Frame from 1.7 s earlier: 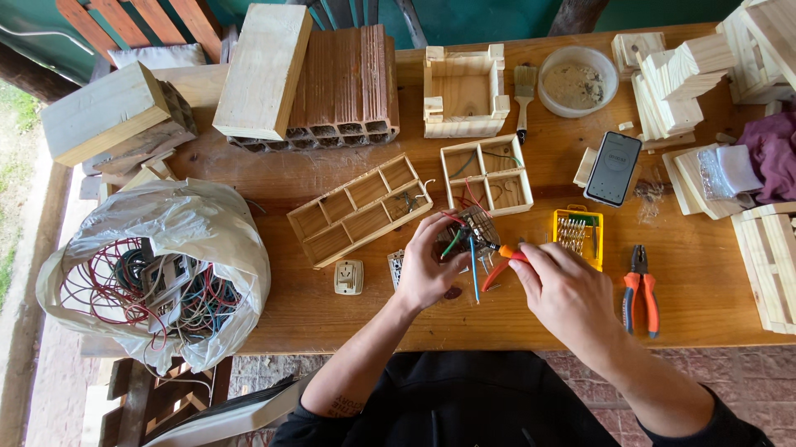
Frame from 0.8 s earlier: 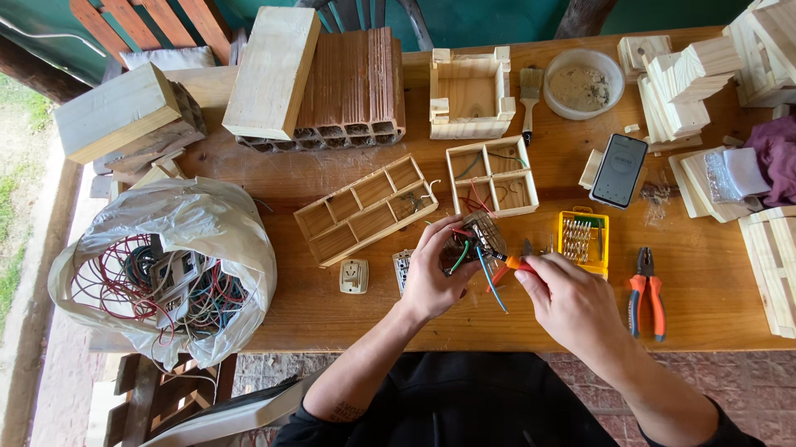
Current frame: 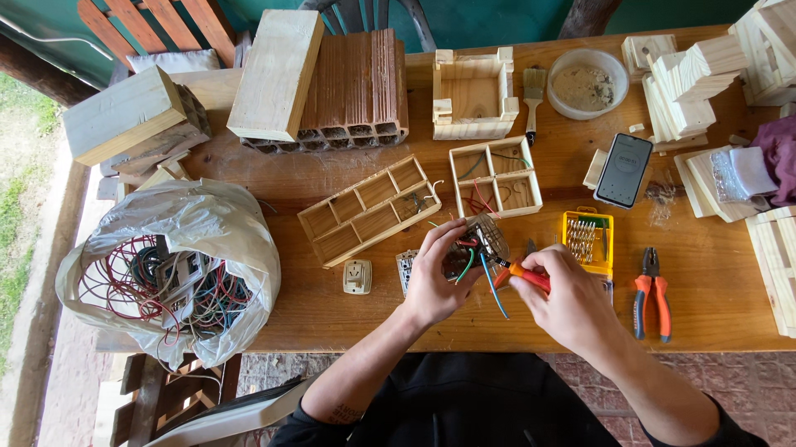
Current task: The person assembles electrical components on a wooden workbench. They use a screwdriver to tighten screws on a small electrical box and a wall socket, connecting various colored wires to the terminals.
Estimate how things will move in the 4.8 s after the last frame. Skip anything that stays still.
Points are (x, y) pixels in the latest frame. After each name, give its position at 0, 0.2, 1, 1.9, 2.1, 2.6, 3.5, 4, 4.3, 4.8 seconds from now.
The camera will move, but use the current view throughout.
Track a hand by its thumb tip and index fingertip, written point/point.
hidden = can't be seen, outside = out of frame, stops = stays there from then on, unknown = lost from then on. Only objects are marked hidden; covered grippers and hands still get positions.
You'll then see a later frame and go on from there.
red-orange screwdriver: (521, 272) (517, 270) (525, 273) (515, 260) (516, 266) (502, 258) (497, 259) (509, 273) (506, 275) (509, 287)
small dark electrical component with colored wires: (474, 243) (474, 243) (476, 246) (477, 239) (477, 240) (472, 238) (467, 241) (465, 241) (461, 246) (460, 259)
left hand: (486, 270)/(466, 227) (483, 271)/(464, 228) (485, 273)/(468, 232) (490, 263)/(470, 224) (492, 265)/(471, 226) (482, 261)/(464, 221) (474, 265)/(460, 226) (473, 266)/(458, 227) (473, 270)/(459, 230) (474, 281)/(458, 242)
right hand: (518, 280)/(528, 266) (514, 274)/(521, 269) (517, 275)/(527, 264) (511, 265)/(515, 260) (510, 273)/(519, 251) (505, 261)/(509, 265) (496, 257)/(498, 269) (497, 253)/(506, 282) (497, 258)/(502, 282) (497, 266)/(498, 291)

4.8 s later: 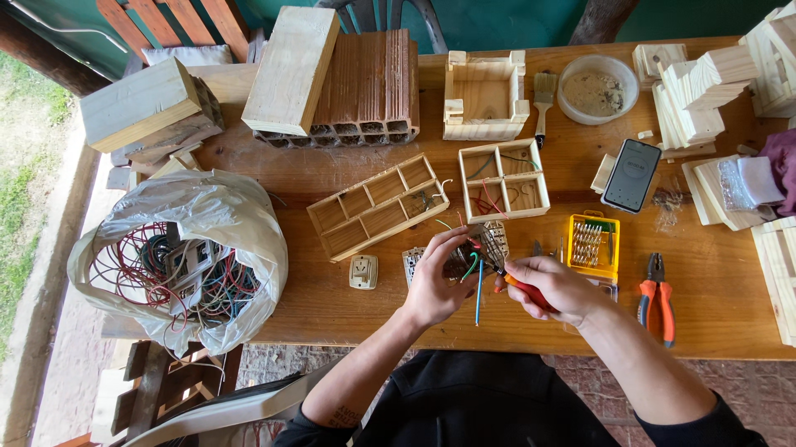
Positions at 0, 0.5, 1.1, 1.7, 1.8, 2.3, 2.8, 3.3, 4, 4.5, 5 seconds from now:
red-orange screwdriver: (516, 282) (500, 276) (549, 267) (541, 262) (534, 263) (528, 275) (524, 291) (480, 319) (483, 327) (475, 332) (472, 334)
small dark electrical component with colored wires: (469, 252) (463, 267) (477, 262) (505, 253) (501, 255) (498, 263) (500, 275) (435, 303) (387, 271) stops
left hand: (481, 275)/(468, 236) (481, 283)/(464, 243) (492, 275)/(475, 237) (442, 288)/(452, 300) (477, 314)/(482, 321) (466, 258)/(485, 269) (488, 291)/(466, 271) (448, 308)/(426, 289) (391, 278)/(383, 260) (400, 278)/(387, 265) (412, 299)/(411, 293)
right hand: (504, 262)/(504, 286) (499, 286)/(501, 280) (530, 272)/(532, 274) (521, 260)/(521, 262) (514, 262)/(513, 260) (505, 270)/(503, 269) (504, 286)/(504, 286) (459, 321)/(462, 311) (468, 326)/(467, 323) (462, 328)/(460, 327) (460, 327)/(459, 329)

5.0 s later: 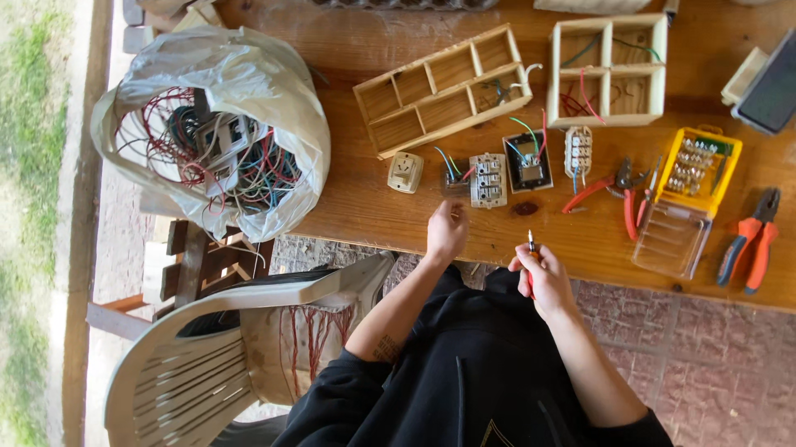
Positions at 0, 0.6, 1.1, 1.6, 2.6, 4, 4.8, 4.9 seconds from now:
red-orange screwdriver: (532, 257) (508, 244) (479, 230) (469, 212) (515, 183) (573, 185) (531, 144) (528, 134)
beige wall socket: (404, 173) (410, 179) (423, 184) (421, 191) (457, 197) (517, 193) (501, 177) (497, 176)
left hand: (465, 212)/(463, 205) (418, 193)/(394, 175) (433, 206)/(401, 173) (420, 216)/(401, 179) (465, 200)/(453, 170) (542, 192)/(514, 164) (520, 169)/(498, 142) (515, 168)/(494, 142)
right hand: (521, 249)/(517, 250) (496, 237)/(494, 240) (468, 223)/(467, 226) (449, 209)/(458, 208) (507, 195)/(512, 177) (569, 186)/(564, 182) (536, 154)/(542, 137) (547, 140)/(538, 125)

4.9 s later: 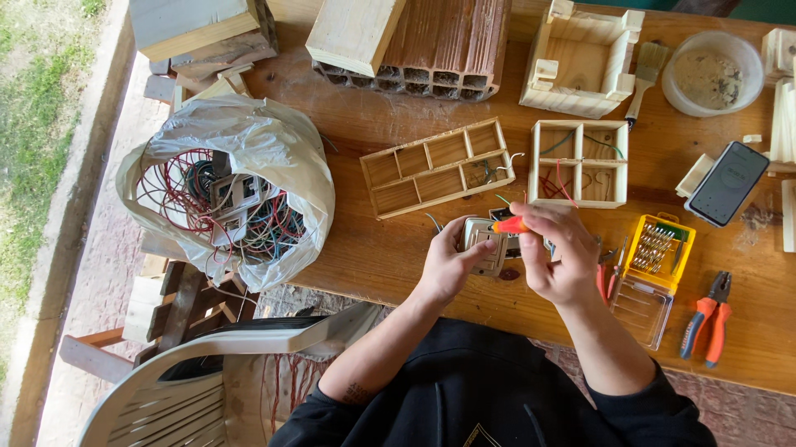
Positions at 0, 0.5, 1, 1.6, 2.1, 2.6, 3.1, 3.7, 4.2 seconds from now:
red-orange screwdriver: (509, 225) (479, 209) (455, 207) (426, 201) (460, 212) (475, 212) (474, 210) (448, 186) (395, 142)
beige wall socket: (484, 245) (462, 240) (436, 235) (420, 226) (434, 233) (436, 240) (434, 236) (418, 233) (383, 257)
left hand: (499, 244)/(482, 218) (473, 232)/(458, 209) (445, 231)/(430, 211) (432, 222)/(416, 202) (445, 235)/(428, 210) (448, 240)/(431, 216) (446, 237)/(429, 214) (425, 229)/(409, 213) (388, 252)/(375, 242)
right hand: (525, 232)/(518, 219) (482, 217)/(494, 200) (452, 211)/(471, 191) (430, 209)/(434, 192) (439, 215)/(445, 203) (460, 218)/(469, 207) (457, 216)/(467, 204) (431, 195)/(439, 184) (383, 151)/(390, 146)

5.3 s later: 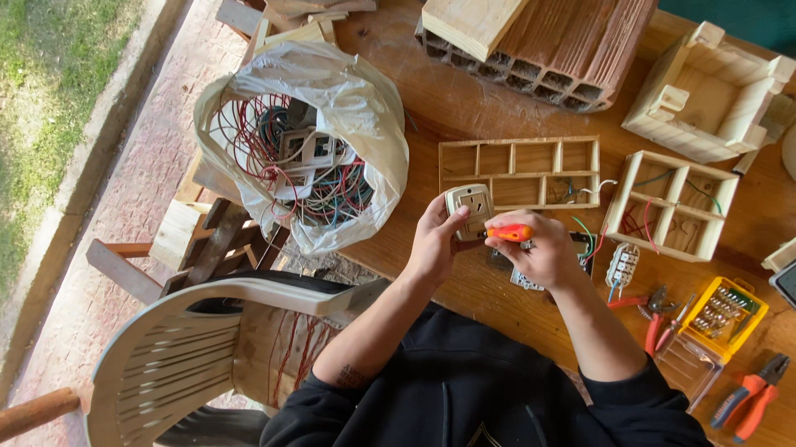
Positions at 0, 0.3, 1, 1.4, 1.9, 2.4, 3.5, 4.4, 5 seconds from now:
red-orange screwdriver: (507, 232) (505, 240) (519, 244) (505, 243) (514, 234) (522, 228) (527, 230) (525, 231) (520, 234)
beige wall socket: (470, 210) (473, 218) (479, 224) (480, 229) (486, 224) (495, 211) (499, 207) (491, 209) (477, 212)
left hand: (466, 207)/(460, 188) (472, 213)/(463, 195) (477, 219)/(467, 202) (478, 223)/(472, 206) (485, 218)/(480, 203) (494, 206)/(487, 190) (499, 202)/(490, 185) (492, 204)/(482, 187) (477, 208)/(465, 191)
right hand: (483, 240)/(490, 226) (490, 249)/(492, 235) (500, 252)/(503, 241) (498, 260)/(502, 237) (500, 247)/(509, 226) (511, 241)/(522, 220) (516, 239)/(531, 220) (507, 238)/(516, 219) (497, 238)/(498, 231)

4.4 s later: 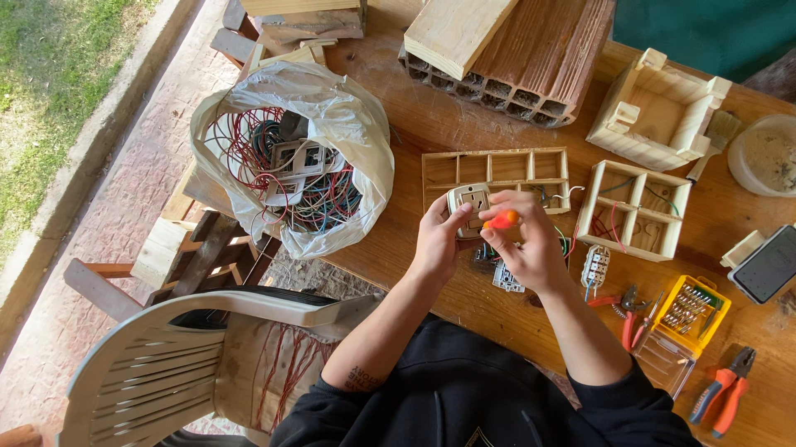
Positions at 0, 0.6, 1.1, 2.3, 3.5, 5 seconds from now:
red-orange screwdriver: (500, 220) (496, 225) (484, 220) (501, 214) (490, 223) (472, 220)
beige wall socket: (470, 209) (457, 211) stops
left hand: (470, 202)/(461, 189) (457, 206)/(446, 194) (452, 200)/(442, 189) (466, 202)/(451, 192) (458, 198)/(450, 194) (458, 203)/(451, 192)
right hand: (484, 227)/(492, 209) (475, 229)/(476, 223) (466, 223)/(467, 217) (475, 215)/(486, 210) (466, 224)/(478, 219) (466, 246)/(474, 208)

